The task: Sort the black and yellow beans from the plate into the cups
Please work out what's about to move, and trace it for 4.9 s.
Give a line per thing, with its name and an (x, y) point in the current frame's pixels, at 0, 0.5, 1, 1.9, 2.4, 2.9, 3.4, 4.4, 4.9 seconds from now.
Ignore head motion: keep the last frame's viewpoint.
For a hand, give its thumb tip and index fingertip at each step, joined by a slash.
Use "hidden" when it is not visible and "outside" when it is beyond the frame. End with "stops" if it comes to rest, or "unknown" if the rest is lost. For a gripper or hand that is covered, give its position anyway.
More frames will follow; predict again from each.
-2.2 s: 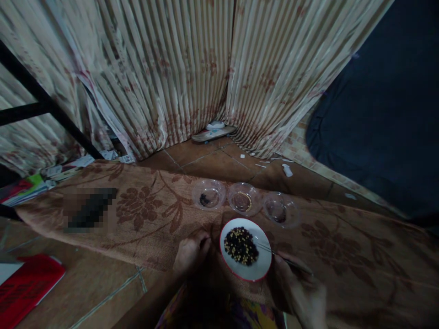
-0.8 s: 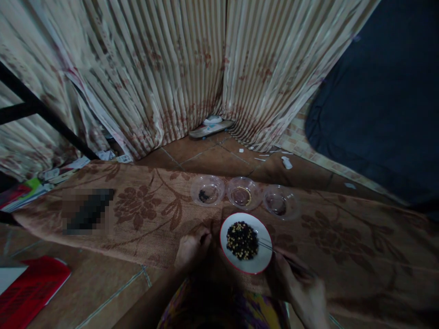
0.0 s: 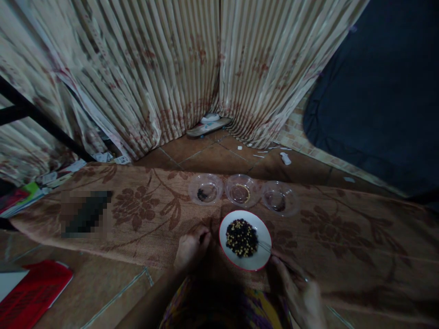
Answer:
pair of metal chopsticks: (282, 260) (283, 259) (282, 259) (283, 261) (275, 250) (278, 248) (276, 246) (271, 245) (270, 244)
right hand: (275, 261)/(270, 254) (278, 260)/(272, 253) (276, 261)/(270, 255) (276, 263)/(272, 258) (269, 250)/(267, 249) (273, 251)/(271, 249) (268, 246)/(266, 243) (264, 244)/(261, 242) (261, 242)/(259, 241)

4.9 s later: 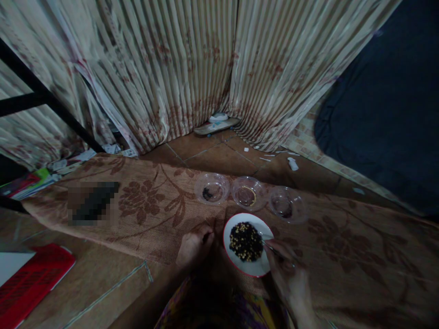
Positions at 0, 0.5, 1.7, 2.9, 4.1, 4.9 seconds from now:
pair of metal chopsticks: (276, 250) (276, 252) (279, 220) (286, 257) (284, 254) (280, 256)
right hand: (267, 247)/(264, 246) (268, 249)/(265, 247) (266, 218)/(266, 215) (278, 254)/(274, 252) (276, 251)/(272, 247) (273, 255)/(268, 250)

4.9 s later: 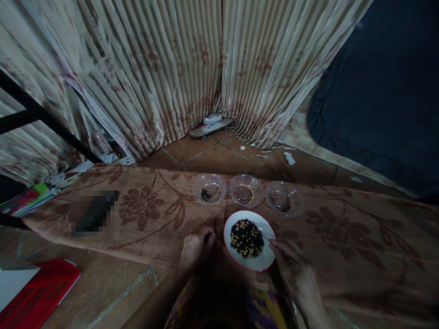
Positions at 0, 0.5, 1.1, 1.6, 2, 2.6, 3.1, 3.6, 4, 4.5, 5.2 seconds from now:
pair of metal chopsticks: (280, 249) (284, 246) (309, 219) (299, 251) (286, 251) (270, 257) (278, 247) (288, 258) stops
right hand: (273, 249)/(268, 244) (278, 247)/(273, 244) (304, 217)/(302, 216) (287, 246)/(287, 243) (278, 251)/(276, 248) (260, 257)/(255, 253) (270, 246)/(268, 241) (280, 258)/(277, 253) (278, 259)/(275, 254) (281, 256)/(278, 253) (282, 259)/(278, 254)

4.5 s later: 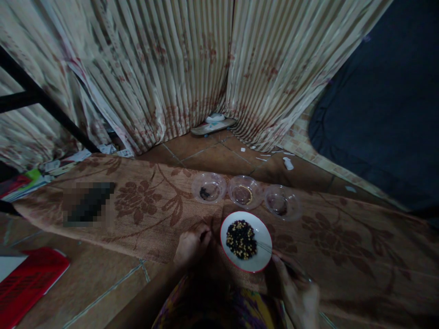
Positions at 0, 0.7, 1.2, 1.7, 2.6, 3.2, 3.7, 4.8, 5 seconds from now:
pair of metal chopsticks: (283, 260) (283, 261) (284, 250) (235, 195) (287, 252) (281, 256) (281, 257) (271, 256) (283, 254)
right hand: (275, 258)/(272, 256) (276, 261)/(272, 257) (280, 250)/(277, 249) (231, 195)/(230, 194) (284, 252)/(281, 248) (274, 255)/(271, 251) (274, 257)/(270, 252) (264, 254)/(260, 250) (275, 256)/(273, 250)

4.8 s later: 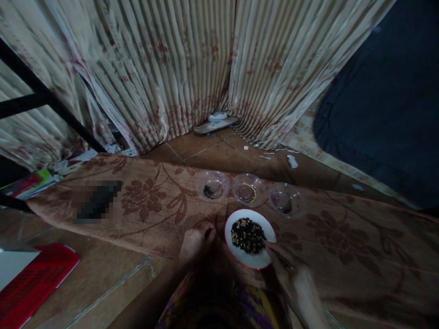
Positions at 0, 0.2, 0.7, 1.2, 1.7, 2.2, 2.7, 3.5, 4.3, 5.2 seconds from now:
pair of metal chopsticks: (276, 253) (289, 252) (290, 253) (289, 254) (294, 227) (293, 217) (295, 253) (288, 252) (296, 251) (315, 244)
right hand: (269, 252)/(265, 247) (281, 254)/(278, 247) (284, 254)/(280, 250) (285, 255)/(281, 251) (285, 223)/(281, 221) (284, 215)/(281, 213) (288, 252)/(287, 250) (282, 252)/(278, 250) (290, 251)/(288, 250) (303, 239)/(302, 239)

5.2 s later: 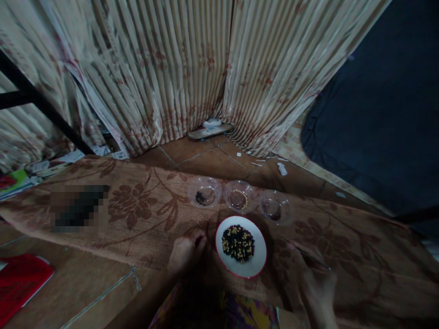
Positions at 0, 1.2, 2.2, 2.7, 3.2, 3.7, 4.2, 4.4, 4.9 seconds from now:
pair of metal chopsticks: (302, 251) (278, 262) (283, 262) (287, 258) (284, 259) (279, 261) stops
right hand: (290, 246)/(290, 246) (270, 259)/(266, 257) (274, 260)/(275, 258) (279, 256)/(279, 255) (276, 259)/(276, 255) (271, 258)/(270, 257) stops

